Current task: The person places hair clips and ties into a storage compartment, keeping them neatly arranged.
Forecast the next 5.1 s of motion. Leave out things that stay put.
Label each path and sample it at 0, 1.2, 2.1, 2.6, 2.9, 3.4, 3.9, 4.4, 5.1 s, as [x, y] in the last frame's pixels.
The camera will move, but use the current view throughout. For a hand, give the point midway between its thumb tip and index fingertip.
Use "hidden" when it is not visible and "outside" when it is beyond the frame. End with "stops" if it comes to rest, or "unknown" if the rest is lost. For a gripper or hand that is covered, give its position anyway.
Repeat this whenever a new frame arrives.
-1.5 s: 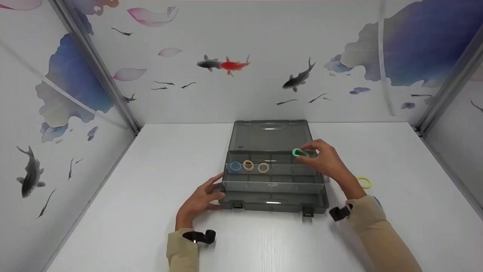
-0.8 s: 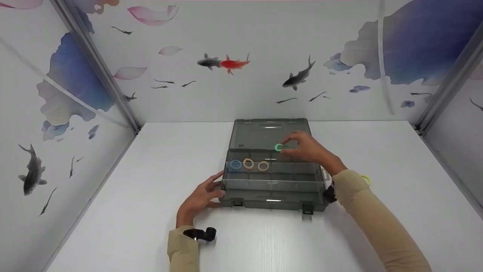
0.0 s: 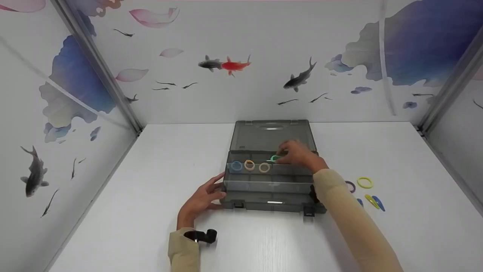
yellow hair tie: [365, 182] [365, 182] [365, 182] [365, 182] [366, 183] [366, 182] [366, 181] [365, 174] [350, 162]
right hand: [281, 161] [305, 164] [354, 160] [365, 176] [365, 180] [365, 182] [366, 183] [363, 175] [349, 162]

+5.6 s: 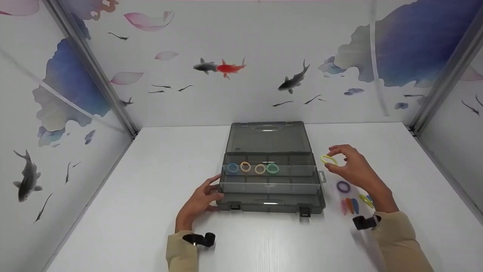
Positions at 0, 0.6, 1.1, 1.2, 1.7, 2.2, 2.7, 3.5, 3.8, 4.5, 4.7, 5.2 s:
yellow hair tie: [329, 160] [303, 154] [291, 151] [289, 152] [284, 159] [280, 164] stops
right hand: [330, 162] [304, 157] [293, 154] [291, 154] [288, 162] [287, 162] [288, 159] [315, 171] [333, 172] [345, 182] [344, 185] [345, 190]

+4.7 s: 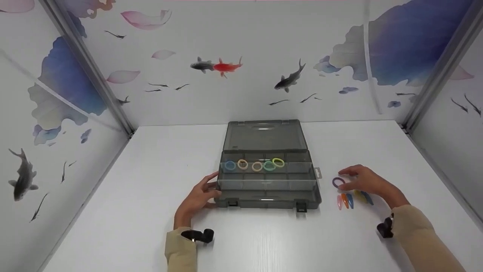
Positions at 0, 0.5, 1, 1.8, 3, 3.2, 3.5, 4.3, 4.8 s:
purple hair tie: [339, 182] [338, 183] [338, 181] [330, 160] [295, 148] [292, 151] [288, 154] [293, 166] [293, 166]
right hand: [339, 182] [340, 186] [340, 184] [333, 163] [300, 151] [297, 153] [292, 157] [295, 156] [306, 174]

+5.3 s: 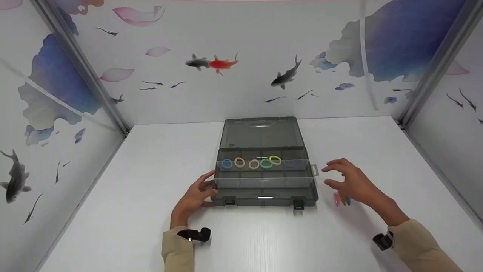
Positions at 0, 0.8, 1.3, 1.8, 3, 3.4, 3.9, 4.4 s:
blue hair clip: [365, 194] [365, 194] [363, 191] [365, 189] [358, 184] [344, 162] [316, 146] [290, 144]
right hand: [327, 177] [362, 183] [366, 190] [369, 189] [364, 187] [348, 167] [321, 152] [296, 149]

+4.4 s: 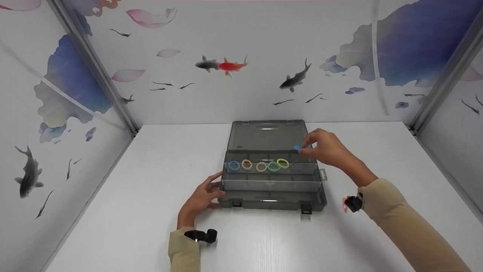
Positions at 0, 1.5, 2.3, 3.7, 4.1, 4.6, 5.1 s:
blue hair clip: [299, 148] [239, 164] [231, 170] [233, 180] stops
right hand: [304, 153] [246, 166] [238, 173] [248, 176] [264, 184] [293, 181] [323, 165]

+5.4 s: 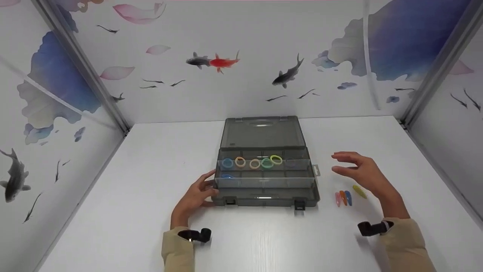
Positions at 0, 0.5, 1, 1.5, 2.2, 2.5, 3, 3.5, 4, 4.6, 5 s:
yellow hair clip: [359, 191] [359, 191] [359, 191] [359, 190] [357, 188] [357, 187] [357, 188] [358, 184] [349, 169] [326, 167] [303, 155]
right hand: [335, 163] [355, 172] [359, 184] [361, 189] [360, 190] [359, 189] [359, 190] [359, 184] [352, 171] [330, 169] [306, 158]

